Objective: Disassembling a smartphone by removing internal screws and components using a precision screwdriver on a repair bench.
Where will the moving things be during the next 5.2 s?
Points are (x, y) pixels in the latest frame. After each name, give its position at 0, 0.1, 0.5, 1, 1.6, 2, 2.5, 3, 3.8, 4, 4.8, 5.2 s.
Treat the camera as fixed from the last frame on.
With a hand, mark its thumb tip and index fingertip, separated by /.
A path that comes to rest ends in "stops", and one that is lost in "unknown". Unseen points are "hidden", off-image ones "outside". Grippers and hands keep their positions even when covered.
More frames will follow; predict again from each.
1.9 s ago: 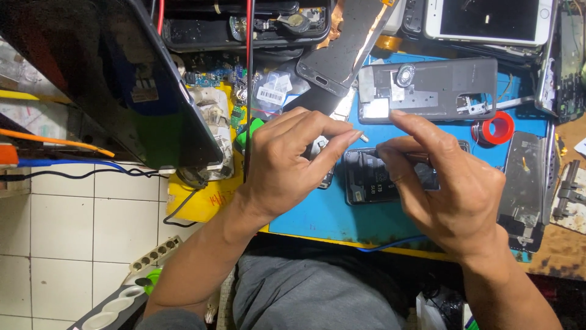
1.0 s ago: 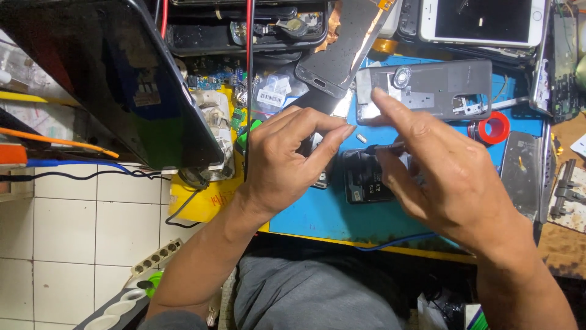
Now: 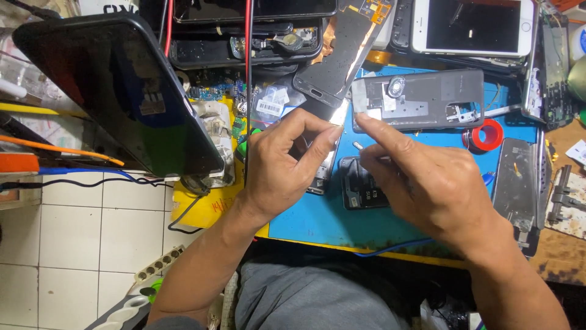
precision screwdriver with copper handle: (388, 161) (390, 156) (392, 160) (391, 162) (412, 178) (400, 182) (399, 177) (401, 178) (417, 180) (424, 187) (415, 219) (414, 219)
left hand: (337, 130)/(329, 137) (339, 133)/(333, 140) (343, 137)/(337, 142) (342, 138)/(336, 144) (328, 123)/(332, 144) (329, 124)/(333, 144) (329, 126)/(333, 144) (330, 129)/(330, 147) (338, 131)/(335, 148) (330, 125)/(333, 141) (351, 144)/(345, 151) (351, 145)/(344, 150)
right hand: (369, 157)/(368, 119) (363, 150)/(370, 119) (368, 150)/(375, 120) (370, 158)/(373, 122) (406, 178)/(440, 165) (385, 179)/(419, 171) (394, 182)/(425, 170) (397, 180)/(428, 170) (419, 178)/(453, 165) (429, 186)/(469, 178) (417, 229)/(429, 212) (414, 227)/(426, 211)

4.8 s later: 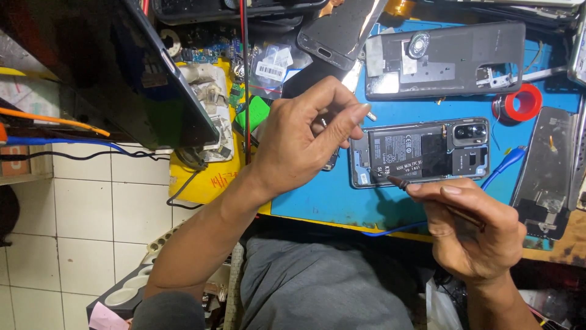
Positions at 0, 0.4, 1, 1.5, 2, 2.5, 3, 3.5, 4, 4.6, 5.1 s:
precision screwdriver with copper handle: (432, 199) (430, 198) (431, 196) (436, 196) (436, 173) (435, 172) (433, 179) (394, 181) (404, 174) stops
right hand: (433, 210)/(449, 191) (430, 207)/(445, 190) (432, 203)/(454, 185) (439, 197)/(468, 185) (445, 163)/(466, 151) (443, 161)/(464, 151) (437, 172)/(459, 158) (393, 183)/(376, 148) (373, 163)/(384, 128) (378, 165)/(388, 131) (385, 172)/(382, 129)

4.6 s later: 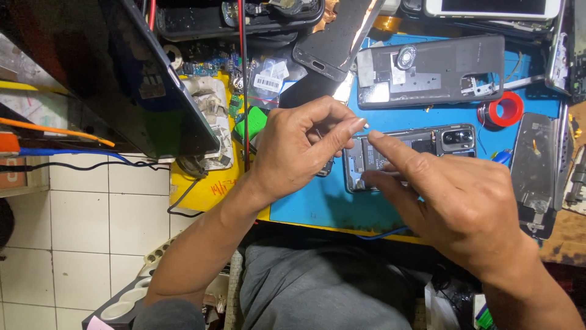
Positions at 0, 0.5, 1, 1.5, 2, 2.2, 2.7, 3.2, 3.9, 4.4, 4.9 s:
precision screwdriver with copper handle: (396, 176) (398, 178) (404, 171) (400, 170) (415, 174) (398, 190) (370, 192) (376, 192) (371, 192) stops
left hand: (359, 127)/(355, 128) (359, 125)/(356, 128) (348, 116)/(345, 136) (346, 113)/(346, 135) (346, 110)/(340, 134) (343, 108)/(342, 125) (343, 112)/(341, 127) (349, 114)/(351, 122) (348, 114)/(345, 129) stops
right hand: (370, 170)/(378, 138) (377, 176)/(372, 136) (412, 181)/(427, 182) (408, 189)/(423, 188) (434, 189)/(456, 188) (394, 190)/(410, 168) (375, 196)/(372, 179) (362, 190)/(364, 156) (365, 198)/(341, 165) (356, 193)/(355, 167) (353, 196)/(357, 163)

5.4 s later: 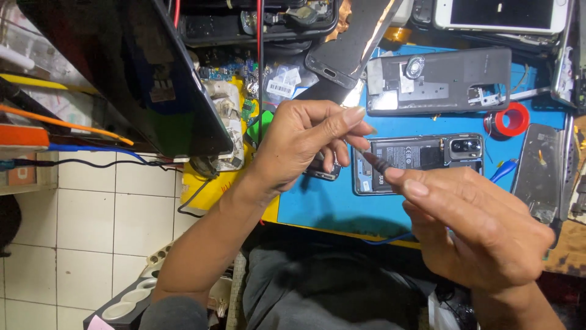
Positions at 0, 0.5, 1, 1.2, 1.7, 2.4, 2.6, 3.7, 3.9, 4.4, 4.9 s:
precision screwdriver with copper handle: (396, 178) (400, 170) (403, 170) (401, 169) (398, 170) (393, 167) (402, 167) (409, 148) (409, 147) (409, 147) (414, 149)
left hand: (357, 115)/(369, 133) (350, 113)/(365, 132) (349, 108)/(367, 131) (348, 109)/(366, 132) (346, 106)/(365, 129) (348, 107)/(367, 130) (337, 93)/(373, 129) (325, 94)/(351, 98) (330, 97)/(353, 100) stops
right hand: (411, 198)/(411, 186) (410, 189)/(414, 184) (416, 188)/(421, 183) (417, 185)/(420, 183) (412, 190)/(419, 189) (400, 191)/(404, 191) (419, 188)/(427, 188) (388, 135)/(386, 116) (387, 137)/(388, 116) (386, 134)/(386, 116) (392, 136)/(392, 118)

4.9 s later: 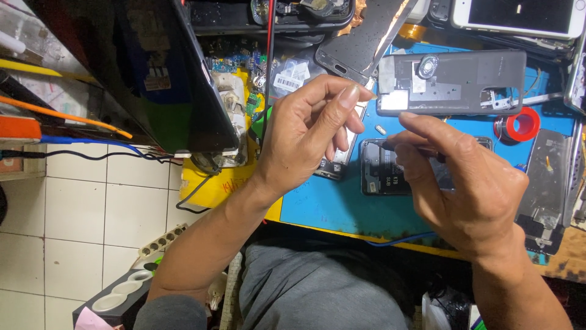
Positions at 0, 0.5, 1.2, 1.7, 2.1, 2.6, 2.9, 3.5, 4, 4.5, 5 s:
precision screwdriver with copper handle: (430, 153) (448, 162) (455, 169) (467, 160) (454, 157) (429, 146) (424, 144) (406, 144) (413, 143) (414, 151) (457, 130)
left hand: (352, 98)/(369, 100) (381, 156)/(379, 135) (385, 147)/(383, 144) (386, 153)/(386, 149) (391, 174)/(392, 127) (359, 109)/(371, 103) (359, 110)/(372, 103) (359, 107)/(370, 100) (359, 106)/(369, 98) (362, 109)/(372, 100) (365, 108)/(370, 104)
right hand: (406, 138)/(409, 119) (451, 158)/(479, 146) (461, 162)/(488, 157) (486, 152)/(517, 132) (454, 150)/(492, 127) (402, 134)/(412, 112) (397, 133)/(408, 111) (396, 139)/(393, 88) (374, 135)/(391, 99) (388, 141)/(393, 102) (376, 140)/(386, 112)

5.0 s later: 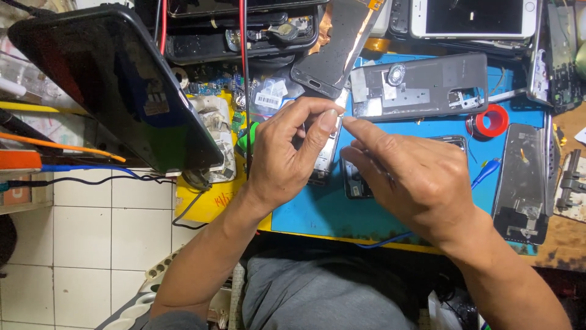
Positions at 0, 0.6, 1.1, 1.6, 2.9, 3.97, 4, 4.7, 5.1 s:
precision screwdriver with copper handle: (420, 132) (465, 104) (477, 125) (405, 147) (393, 158) (375, 167) (378, 168) (398, 159) (411, 153)
left hand: (330, 119)/(338, 114) (338, 127)/(343, 117) (360, 149)/(362, 119) (334, 130)/(345, 116) (336, 129)/(345, 117) stops
right hand: (349, 147)/(352, 121) (488, 91)/(502, 62) (503, 107)/(521, 82) (413, 127)/(419, 109) (400, 143)/(411, 122) (358, 166)/(356, 138) (354, 161)/(359, 137) (352, 160)/(356, 135) (397, 149)/(404, 127)

